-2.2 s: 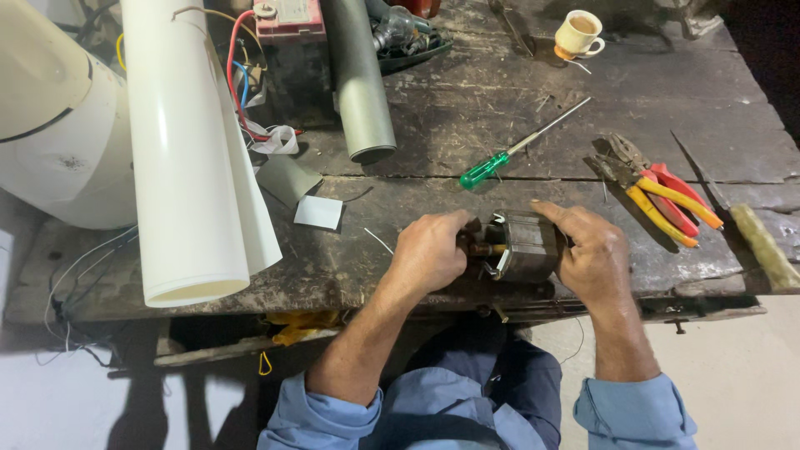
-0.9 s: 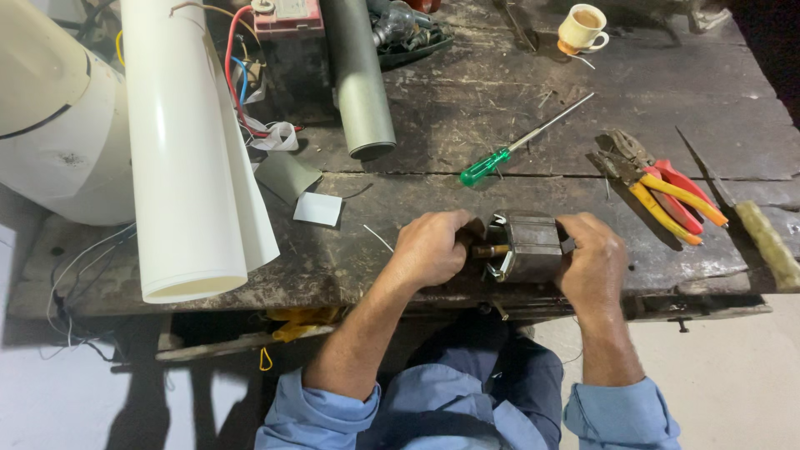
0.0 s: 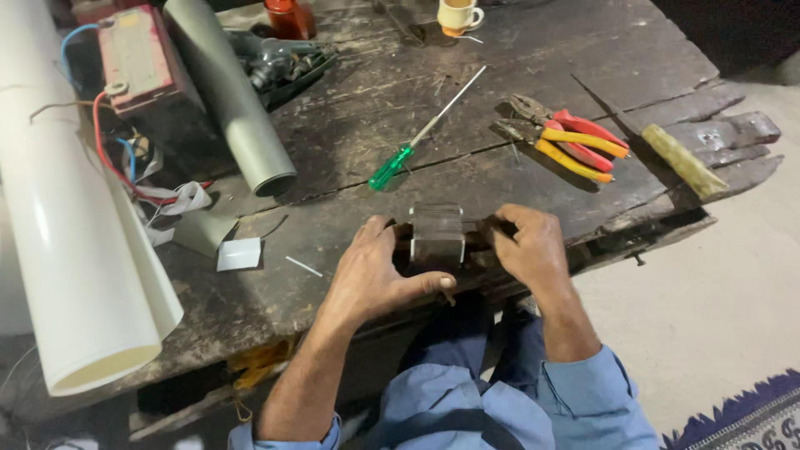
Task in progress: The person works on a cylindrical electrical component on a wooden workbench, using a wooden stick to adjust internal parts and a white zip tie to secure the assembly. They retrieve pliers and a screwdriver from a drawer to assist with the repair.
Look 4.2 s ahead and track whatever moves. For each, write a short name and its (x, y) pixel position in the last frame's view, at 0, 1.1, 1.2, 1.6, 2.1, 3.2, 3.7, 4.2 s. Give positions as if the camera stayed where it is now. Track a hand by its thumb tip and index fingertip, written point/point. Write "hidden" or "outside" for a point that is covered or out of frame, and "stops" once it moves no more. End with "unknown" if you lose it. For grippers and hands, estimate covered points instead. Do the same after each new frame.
cylindrical metal motor stator: (438, 236) (429, 231) (426, 234) (423, 242) (419, 244) (401, 244) (394, 241) (393, 242)
short wooden stick: (472, 238) (465, 248) (462, 250) (457, 263) (450, 272) (442, 264) stops
left hand: (447, 283)/(398, 239) (451, 258)/(411, 182) (446, 260)/(410, 191) (429, 272)/(420, 200) (418, 275)/(417, 204) (391, 216)/(400, 209) (380, 207)/(389, 195) (385, 219)/(390, 209)
right hand: (487, 226)/(492, 223) (508, 245)/(501, 232) (507, 256)/(501, 242) (511, 267)/(505, 252) (494, 296)/(490, 279) (471, 278)/(467, 269) (470, 280)/(468, 271) (477, 300)/(468, 278)

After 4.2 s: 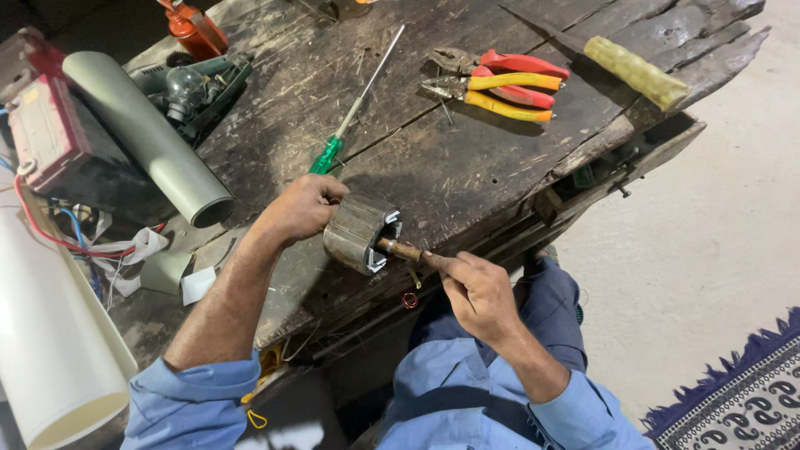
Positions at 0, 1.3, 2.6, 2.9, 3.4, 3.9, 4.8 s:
cylindrical metal motor stator: (360, 233) (367, 244) (397, 253) (412, 252) (437, 234) stops
thin copper wire: hidden (445, 278) hidden hidden hidden (542, 295) hidden
left hand: (345, 212)/(350, 200) (378, 291)/(366, 201) (426, 258)/(388, 201) (453, 250)/(411, 206) (461, 224)/(427, 200) (436, 179)/(428, 169) (473, 230)/(438, 179)
right hand: (444, 275)/(430, 255) (467, 299)/(458, 285) (513, 241)/(502, 229) (519, 239)/(507, 226) (521, 240)/(508, 227) (525, 237)/(513, 222) (508, 249)/(502, 235)

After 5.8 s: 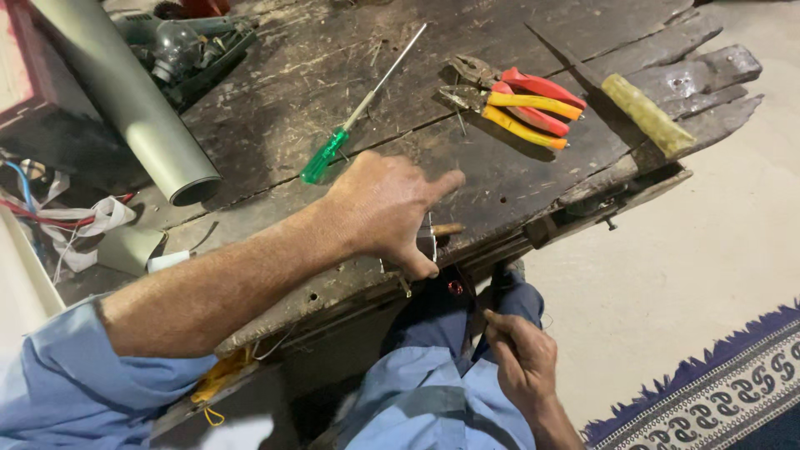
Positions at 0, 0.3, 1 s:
cylindrical metal motor stator: (412, 245) (412, 239) (433, 221)
left hand: (420, 279)/(454, 172) (416, 273)/(452, 173) (402, 256)/(494, 182)
right hand: (499, 336)/(490, 319) (541, 406)/(537, 391) (459, 293)/(459, 253)

